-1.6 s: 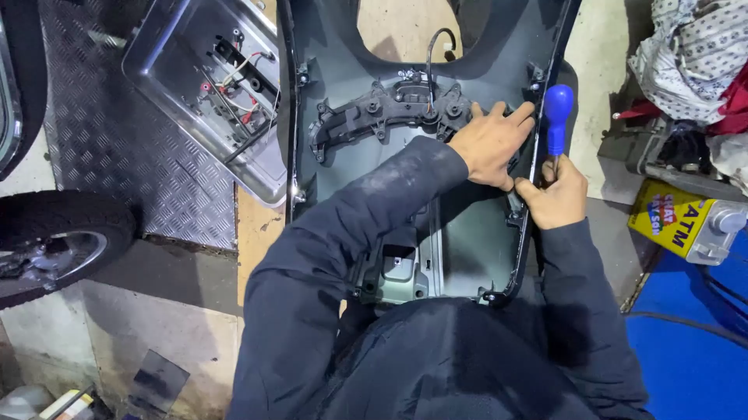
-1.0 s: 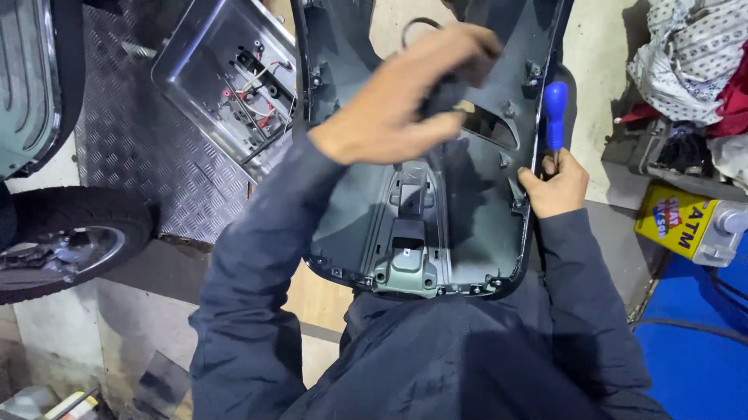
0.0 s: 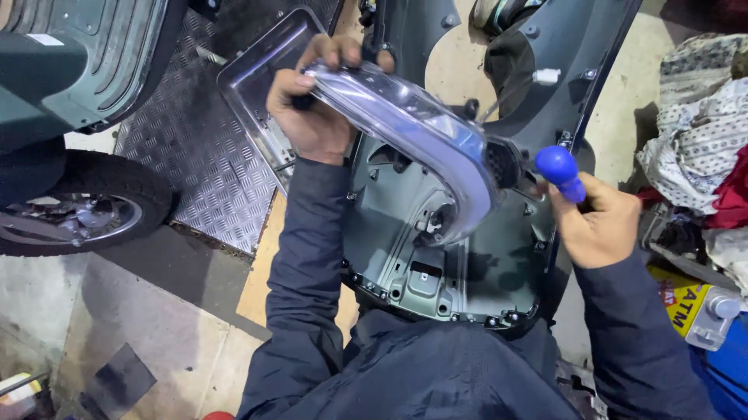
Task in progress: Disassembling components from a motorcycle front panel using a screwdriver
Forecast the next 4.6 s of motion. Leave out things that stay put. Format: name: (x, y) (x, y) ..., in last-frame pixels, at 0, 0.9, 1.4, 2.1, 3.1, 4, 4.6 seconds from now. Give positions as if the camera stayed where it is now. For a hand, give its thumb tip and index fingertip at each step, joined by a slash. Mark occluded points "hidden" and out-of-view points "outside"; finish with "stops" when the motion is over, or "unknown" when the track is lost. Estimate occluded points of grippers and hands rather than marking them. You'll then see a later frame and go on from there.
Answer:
V-shaped light assembly with clear lens: (450, 146) (444, 170) (516, 124) (449, 126) (453, 162) (448, 137) (434, 137)
blue-handled screwdriver: (566, 181) (514, 231) (606, 181) (487, 222) (557, 222) (562, 178) (528, 187)
left hand: (309, 82)/(330, 67) (385, 106)/(420, 91) (475, 201)/(474, 149) (451, 151)/(450, 122) (430, 185)/(428, 108) (447, 170)/(427, 135) (437, 157)/(405, 138)
right hand: (552, 184)/(544, 180) (501, 207)/(510, 197) (545, 175)/(549, 183) (486, 207)/(481, 184) (526, 200)/(537, 221) (528, 159)/(520, 165) (490, 166)/(499, 155)

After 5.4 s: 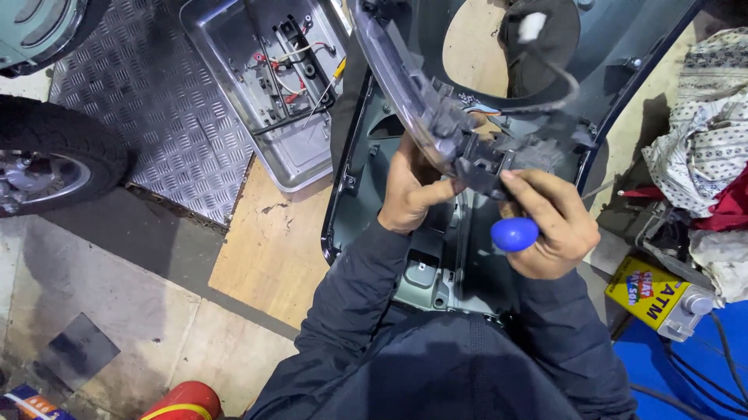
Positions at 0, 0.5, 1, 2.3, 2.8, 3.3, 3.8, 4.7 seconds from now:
V-shaped light assembly with clear lens: (462, 140) (469, 171) (450, 136) (457, 116) (188, 103) (289, 87) (316, 77) (324, 87)
blue-handled screwdriver: (515, 233) (510, 259) (527, 226) (515, 227) (493, 233) (481, 214) (479, 207) (572, 207)
left hand: (482, 178)/(449, 106) (464, 190)/(450, 141) (466, 181)/(439, 118) (473, 177)/(437, 128) (211, 97)/(140, 56) (314, 104)/(275, 79) (338, 101)/(306, 79) (463, 97)/(462, 98)
right hand: (503, 189)/(505, 180) (499, 224)/(497, 208) (506, 181)/(515, 186) (490, 190)/(512, 179) (466, 190)/(464, 184) (458, 175)/(456, 172) (457, 170)/(455, 170) (559, 183)/(555, 166)

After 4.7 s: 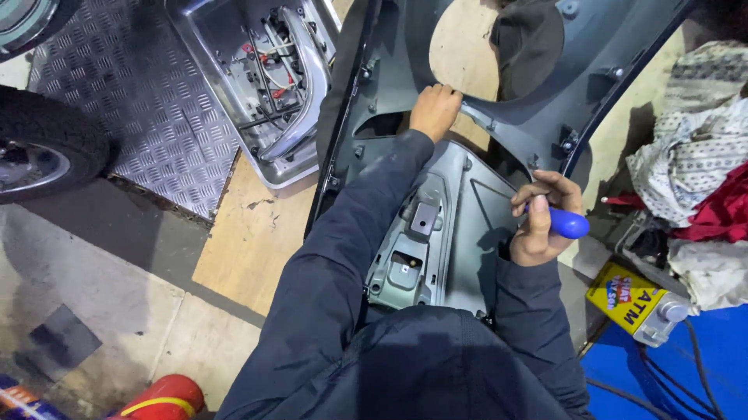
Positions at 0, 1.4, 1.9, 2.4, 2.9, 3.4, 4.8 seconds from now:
blue-handled screwdriver: (554, 218) (595, 222) (596, 225) stops
left hand: (454, 98)/(453, 99) (471, 157)/(473, 150) (465, 164)/(467, 159) (467, 170)/(469, 159) (467, 167)/(467, 164) (467, 165)/(468, 163) (463, 93)/(457, 89)
right hand: (542, 194)/(539, 176) (566, 189)/(558, 188) (569, 192)/(562, 192) stops

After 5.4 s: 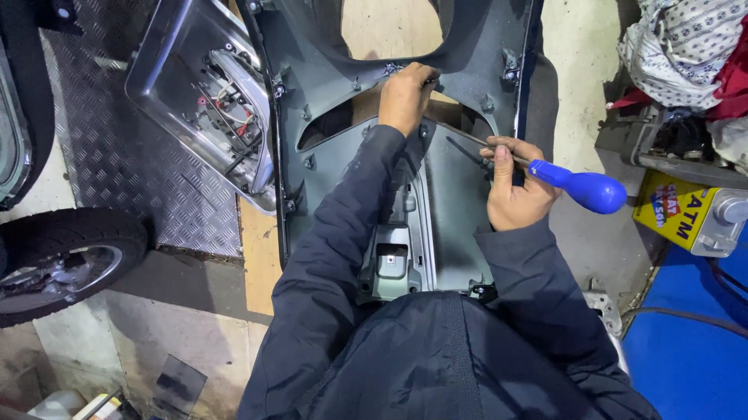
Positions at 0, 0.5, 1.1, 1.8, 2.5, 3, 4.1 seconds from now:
left hand: (431, 84)/(437, 74) (436, 82)/(431, 84) (427, 87)/(428, 90) (429, 88)/(435, 77) (437, 85)/(436, 79) (437, 89)/(438, 83) (422, 92)/(448, 65)

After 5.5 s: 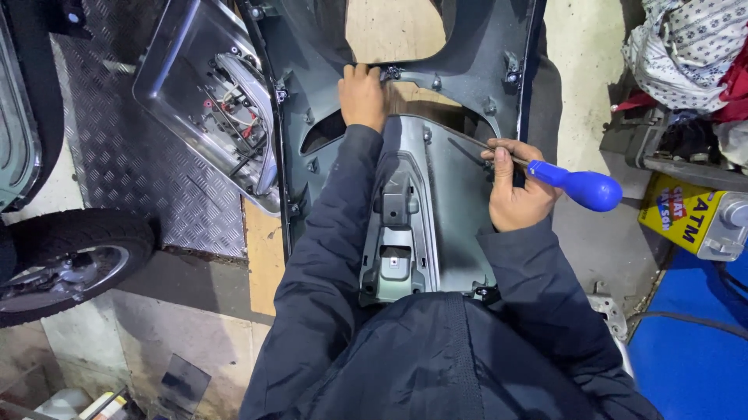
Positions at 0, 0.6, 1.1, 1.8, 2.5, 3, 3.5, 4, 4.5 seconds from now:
blue-handled screwdriver: (539, 170) (539, 170) (550, 206) (557, 196) stops
left hand: (378, 84)/(376, 75) (380, 81)/(383, 78) (440, 100)/(438, 88) (496, 109)/(491, 100) (499, 111)/(494, 107) (494, 111)/(507, 100) (500, 109)/(497, 103) (499, 106)/(508, 99) (504, 108)/(480, 109)
right hand: (501, 148)/(498, 145) (500, 149)/(499, 145) (510, 182)/(506, 178) (519, 173)/(515, 170) stops

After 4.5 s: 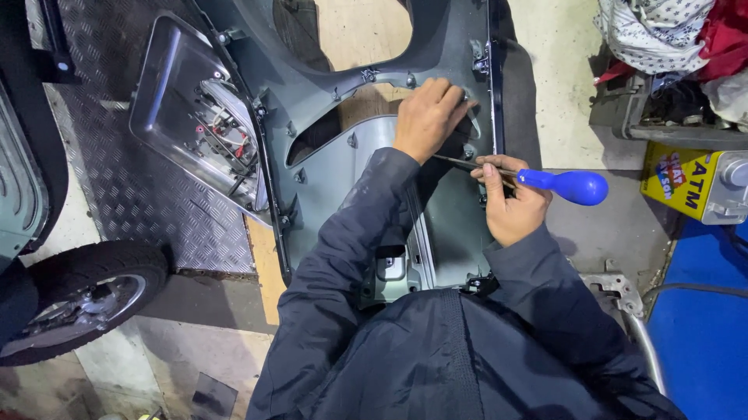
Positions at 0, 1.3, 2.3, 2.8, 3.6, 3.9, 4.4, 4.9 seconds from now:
blue-handled screwdriver: (528, 178) (530, 179) (530, 179) (531, 180) (529, 210) (526, 202) (521, 224) (519, 253)
left hand: (474, 100)/(450, 104) (364, 91)/(368, 92) (363, 85)/(360, 86) (356, 88)/(357, 87) (470, 198)/(470, 188) (470, 205)/(468, 200) (464, 191)/(468, 178) (471, 161)/(474, 154)
right hand: (489, 164)/(487, 161) (488, 166)/(487, 160) (488, 168)/(487, 163) (489, 167)/(488, 163) (474, 198)/(475, 192) (472, 198)/(475, 193) (478, 217)/(472, 210) (476, 229)/(474, 223)

